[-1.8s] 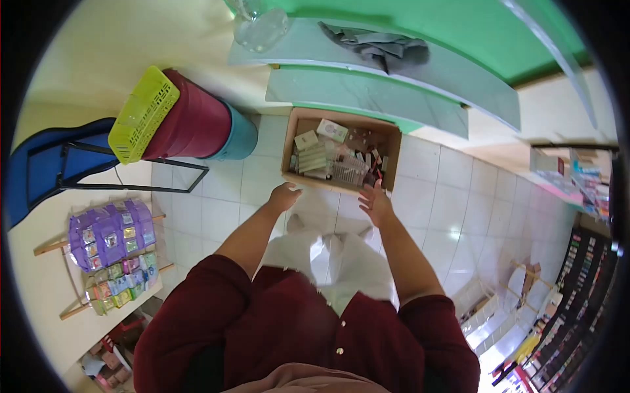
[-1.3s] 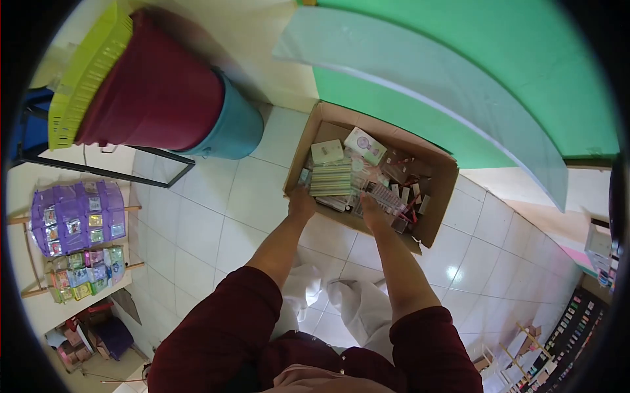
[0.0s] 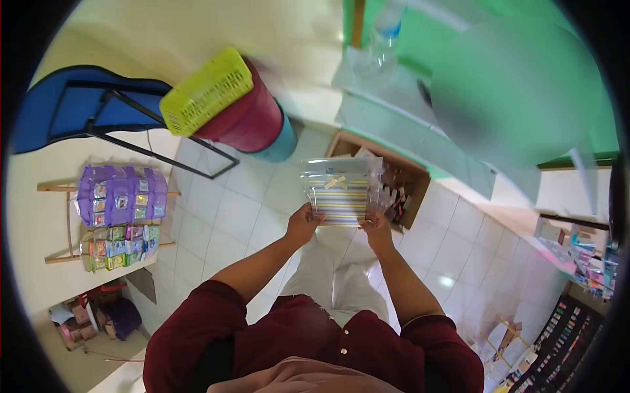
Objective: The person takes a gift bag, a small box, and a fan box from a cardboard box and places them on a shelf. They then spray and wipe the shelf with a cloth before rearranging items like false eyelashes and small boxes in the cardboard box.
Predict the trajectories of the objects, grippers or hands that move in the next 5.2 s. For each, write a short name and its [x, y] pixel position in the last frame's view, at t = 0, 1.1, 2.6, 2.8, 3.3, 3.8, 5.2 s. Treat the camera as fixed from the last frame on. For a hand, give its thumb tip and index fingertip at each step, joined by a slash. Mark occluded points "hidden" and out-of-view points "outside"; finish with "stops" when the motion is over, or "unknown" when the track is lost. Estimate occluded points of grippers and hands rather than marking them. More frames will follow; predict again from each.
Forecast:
wrapped blue floral and striped gift bag pack: [340, 195] hidden hidden [406, 36] outside hidden outside
left hand: [323, 219]/[317, 213] [555, 220]/[558, 252] outside/[504, 114] [396, 89]/[448, 116] outside unknown
right hand: [359, 221]/[363, 211] [585, 219]/[566, 193] [558, 113]/[575, 87] [475, 70]/[485, 35] [596, 132]/[554, 74] unknown

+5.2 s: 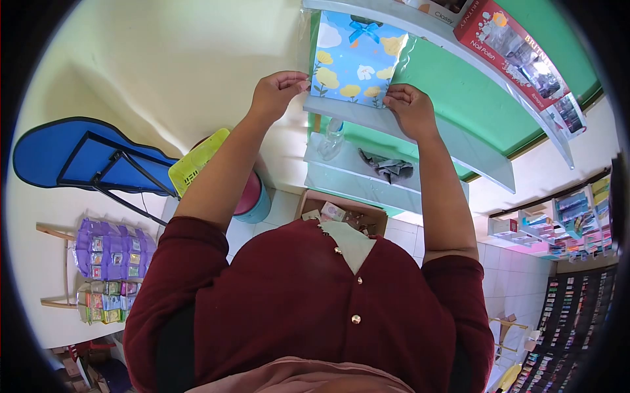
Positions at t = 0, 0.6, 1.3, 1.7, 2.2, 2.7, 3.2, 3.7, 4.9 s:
left hand: [304, 82]/[306, 77] [309, 76]/[308, 72] [307, 79]/[307, 72] [270, 95]/[275, 92] [295, 222]/[296, 220] [346, 263]/[345, 263] [306, 223]/[310, 226] [303, 213]/[303, 217] [312, 226]/[311, 219]
right hand: [385, 100]/[388, 91] [388, 97]/[389, 92] [387, 97]/[389, 91] [437, 139]/[439, 134] [380, 260]/[379, 260] [352, 273]/[351, 275] [332, 237]/[330, 237] [319, 223]/[323, 217] [332, 230]/[337, 213]

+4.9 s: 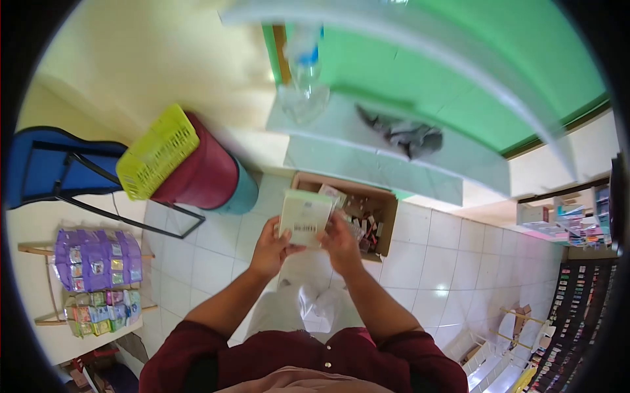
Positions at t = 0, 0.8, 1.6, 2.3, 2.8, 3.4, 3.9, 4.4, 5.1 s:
small cream box with barcode: [305, 218] outside outside outside outside stops
left hand: [288, 230]/[289, 218] outside outside outside [201, 37]/[203, 19] [361, 287]/[357, 280] [364, 292]/[360, 282] [322, 228]/[316, 223] [328, 211]/[325, 205]
right hand: [320, 236]/[328, 208] outside outside outside [483, 102]/[486, 80] [418, 298]/[417, 292] [366, 295]/[368, 284] [356, 218]/[356, 216] [337, 209]/[340, 197]

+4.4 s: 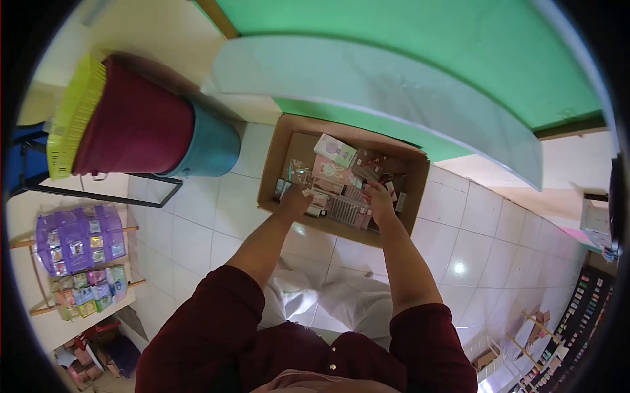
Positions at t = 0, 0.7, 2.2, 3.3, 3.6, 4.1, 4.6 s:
left hand: [313, 197]/[305, 190] [328, 172]/[324, 163] unknown
right hand: [365, 186]/[366, 181] [341, 169]/[346, 153] unknown

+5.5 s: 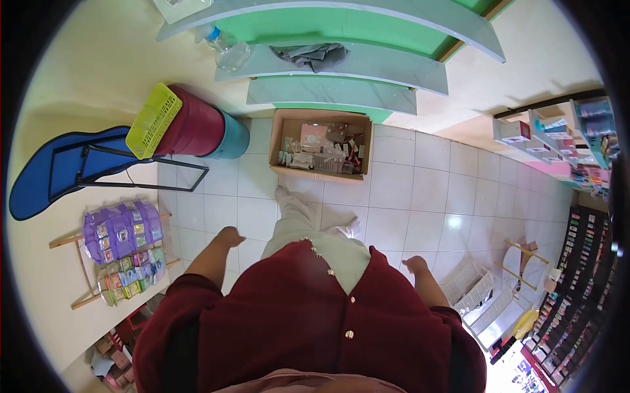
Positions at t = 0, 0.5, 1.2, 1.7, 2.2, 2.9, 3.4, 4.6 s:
wrapped pink floral and bunny gift bag pack: [314, 136] [314, 136] [314, 135] [314, 134] [306, 141] [344, 145] [354, 164] outside
left hand: [246, 239]/[235, 237] [308, 183]/[305, 181] [307, 140]/[302, 136] [307, 134]/[307, 136] [302, 146]/[302, 144] [327, 162]/[337, 154] [324, 161]/[319, 139] [402, 2]/outside
right hand: [400, 263]/[408, 263] [361, 180]/[367, 180] [325, 147]/[332, 139] [323, 147]/[330, 142] [322, 150]/[327, 143] [366, 148]/[344, 139] [397, 165]/[360, 152] [495, 25]/[487, 9]

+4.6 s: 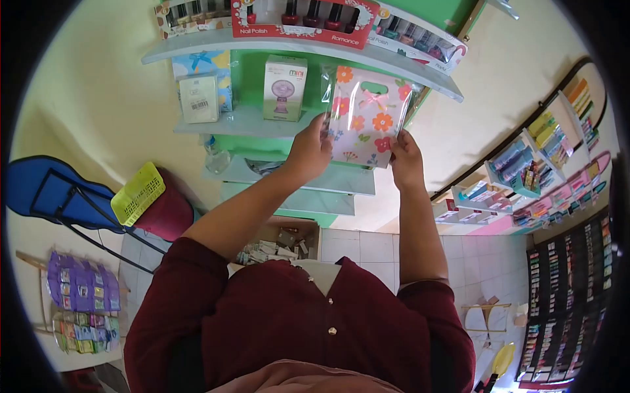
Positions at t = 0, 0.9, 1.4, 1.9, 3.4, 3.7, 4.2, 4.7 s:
wrapped pink floral and bunny gift bag pack: [368, 117] [377, 99] [376, 96] [377, 97] [419, 129] hidden hidden hidden
left hand: [330, 140]/[327, 116] [352, 110]/[346, 99] [349, 124]/[342, 114] [350, 124]/[343, 112] [180, 288]/[172, 285] [214, 267]/[211, 264] [278, 261]/[276, 260] [281, 244]/[277, 237]
right hand: [391, 139]/[389, 127] [404, 129]/[402, 120] [397, 136]/[397, 127] [398, 138]/[398, 130] [328, 336]/[333, 339] [308, 276]/[310, 278] [289, 261]/[290, 262] [288, 245]/[293, 242]

